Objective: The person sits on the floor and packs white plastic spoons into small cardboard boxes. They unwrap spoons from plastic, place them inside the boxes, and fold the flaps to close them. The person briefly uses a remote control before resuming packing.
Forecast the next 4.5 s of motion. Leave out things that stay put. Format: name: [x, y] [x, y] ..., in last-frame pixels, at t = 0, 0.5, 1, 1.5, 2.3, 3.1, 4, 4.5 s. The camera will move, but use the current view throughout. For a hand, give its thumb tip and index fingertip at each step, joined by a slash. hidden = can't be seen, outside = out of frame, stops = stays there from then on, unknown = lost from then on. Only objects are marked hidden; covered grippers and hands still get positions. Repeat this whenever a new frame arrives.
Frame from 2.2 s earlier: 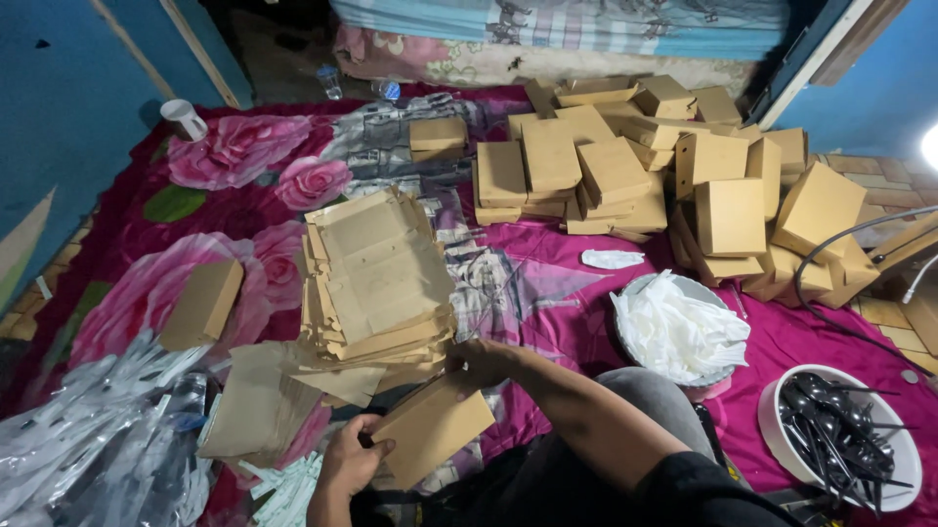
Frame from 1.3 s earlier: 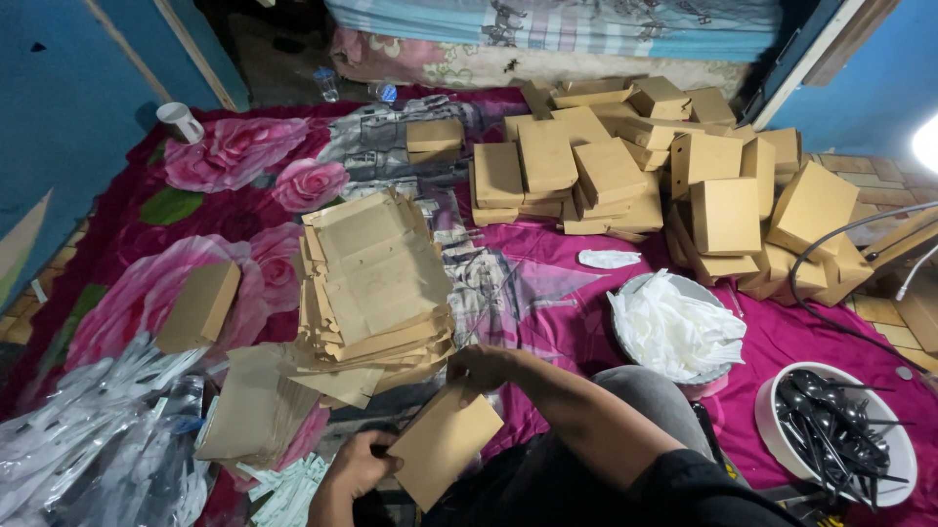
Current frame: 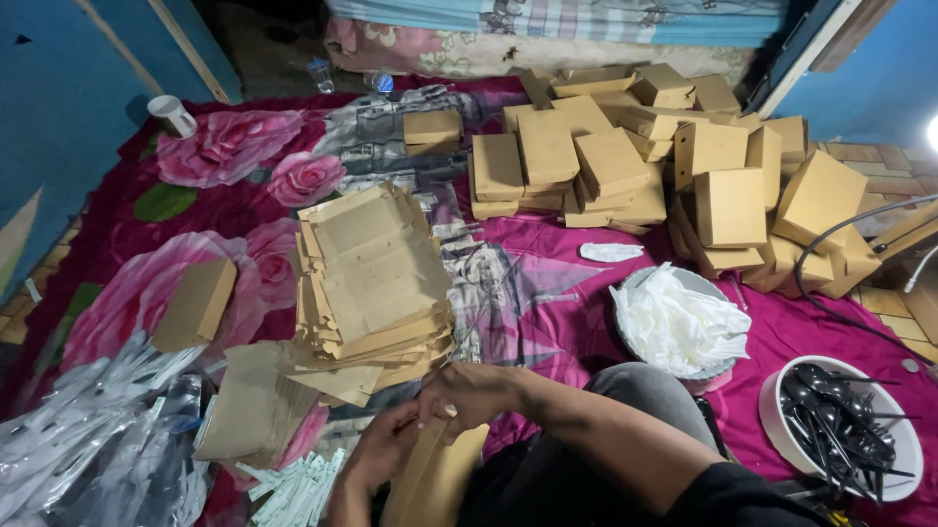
folded brown cardboard box: [435, 473] [430, 472] [432, 472] [433, 475] [428, 475] [439, 456] [410, 399] [397, 405]
left hand: [427, 419]/[438, 412] [427, 425]/[430, 417] [432, 428]/[427, 429] [436, 424]/[436, 425] [440, 433]/[442, 431] [431, 465]/[417, 423] [320, 391]/[351, 390] [315, 392]/[346, 391]
right hand: [442, 448]/[419, 426] [445, 449]/[420, 430] [452, 456]/[423, 430] [461, 451]/[438, 425] [465, 448]/[445, 428] [459, 422]/[442, 399] [431, 329]/[422, 339] [417, 362]/[410, 331]

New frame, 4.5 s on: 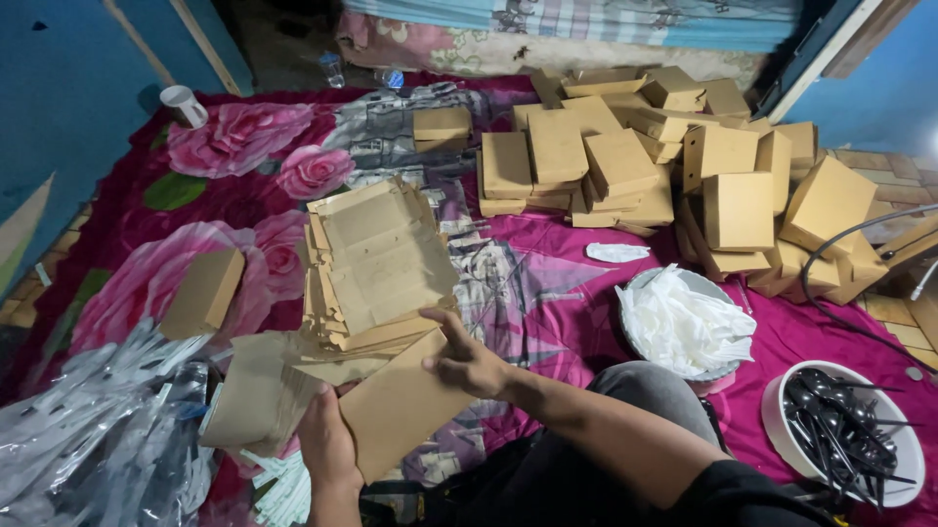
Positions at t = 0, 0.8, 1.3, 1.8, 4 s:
folded brown cardboard box: [406, 403] [448, 249] [512, 167] [506, 149] [509, 155]
flat cardboard box blank: [384, 258] [384, 258] [384, 258] [384, 258] [335, 228]
left hand: [323, 388]/[354, 387] [332, 381]/[313, 373] [441, 471]/[416, 431] [450, 469]/[430, 434] [283, 280]/[280, 266]
right hand: [426, 360]/[419, 330] [481, 238]/[484, 224] [525, 183]/[540, 197] [513, 173]/[526, 195] [667, 508]/[706, 488]

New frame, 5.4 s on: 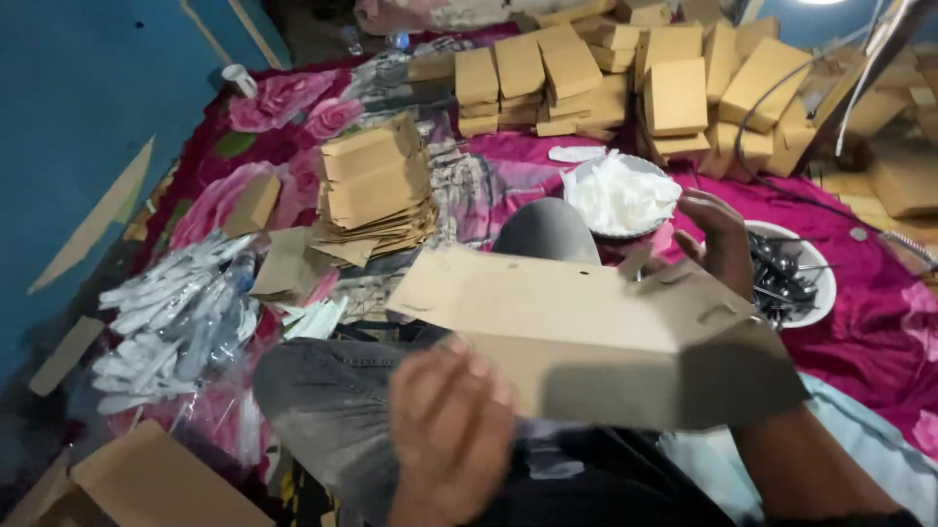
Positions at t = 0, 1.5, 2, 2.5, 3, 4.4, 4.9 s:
flat cardboard box blank: [586, 334] [577, 258] [550, 265] [550, 261] [547, 268] [542, 268] [558, 260]
left hand: [511, 396]/[502, 392] [548, 346]/[545, 342] [533, 344]/[513, 321] [567, 370]/[547, 312] [569, 343]/[542, 294] [577, 404]/[563, 353] [562, 388]/[541, 332]
right hand: [644, 268]/[685, 208] [583, 346]/[591, 339] [608, 332]/[613, 297] [547, 363]/[546, 304] [571, 334]/[570, 291] [572, 356]/[569, 299] [544, 384]/[528, 328]

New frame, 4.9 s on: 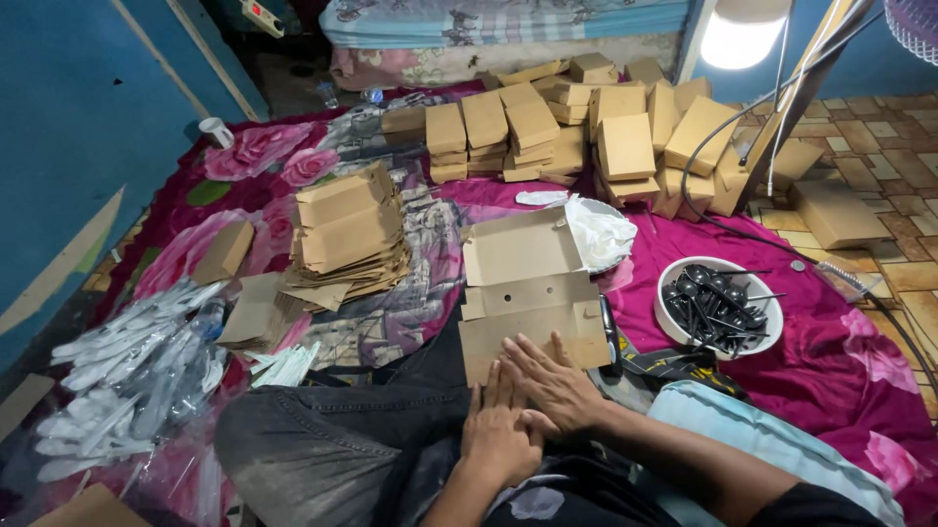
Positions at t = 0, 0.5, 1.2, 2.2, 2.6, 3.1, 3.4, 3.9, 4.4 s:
flat cardboard box blank: [531, 296] [526, 295] [530, 292] [546, 343] [554, 351] [551, 350] [544, 350] [551, 349] [540, 348]
left hand: [537, 421]/[516, 366] [511, 401]/[486, 362] [488, 380]/[501, 358] [495, 343]/[478, 321] [509, 353]/[487, 367] stops
right hand: [520, 417]/[502, 361] [542, 379]/[541, 325] [570, 358]/[568, 348] [566, 352]/[563, 329] [525, 393]/[513, 348] [508, 398]/[501, 342] [546, 363]/[544, 309] [513, 402]/[505, 345] [545, 361]/[549, 308]

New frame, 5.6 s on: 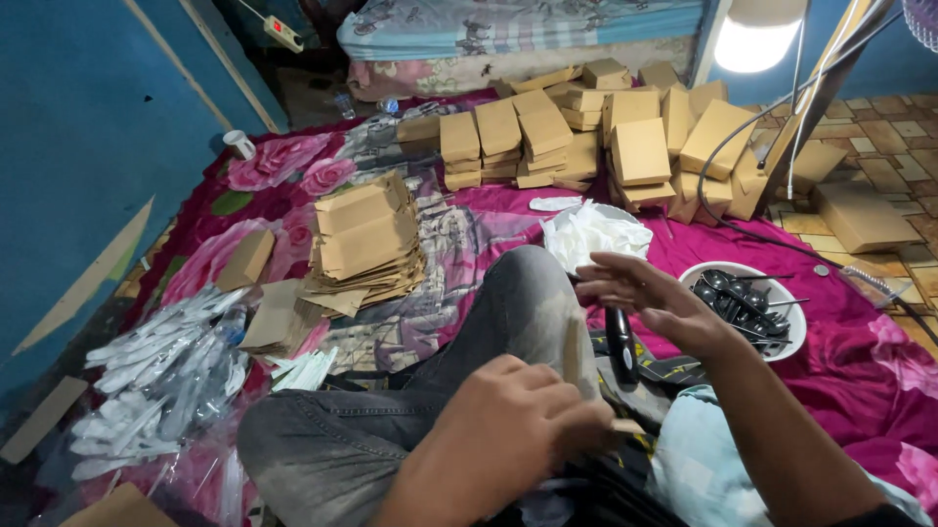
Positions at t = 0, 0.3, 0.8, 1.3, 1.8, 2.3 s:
flat cardboard box blank: [577, 373] [569, 430] [548, 298] [558, 308] stops
left hand: [589, 436]/[605, 422] [577, 404]/[592, 380] [587, 374]/[598, 338] [523, 372]/[523, 368] stops
right hand: [644, 317]/[594, 258] [678, 377]/[595, 314] [606, 303]/[616, 289] [601, 342]/[620, 327] [571, 387]/[567, 367] [591, 367]/[601, 361]

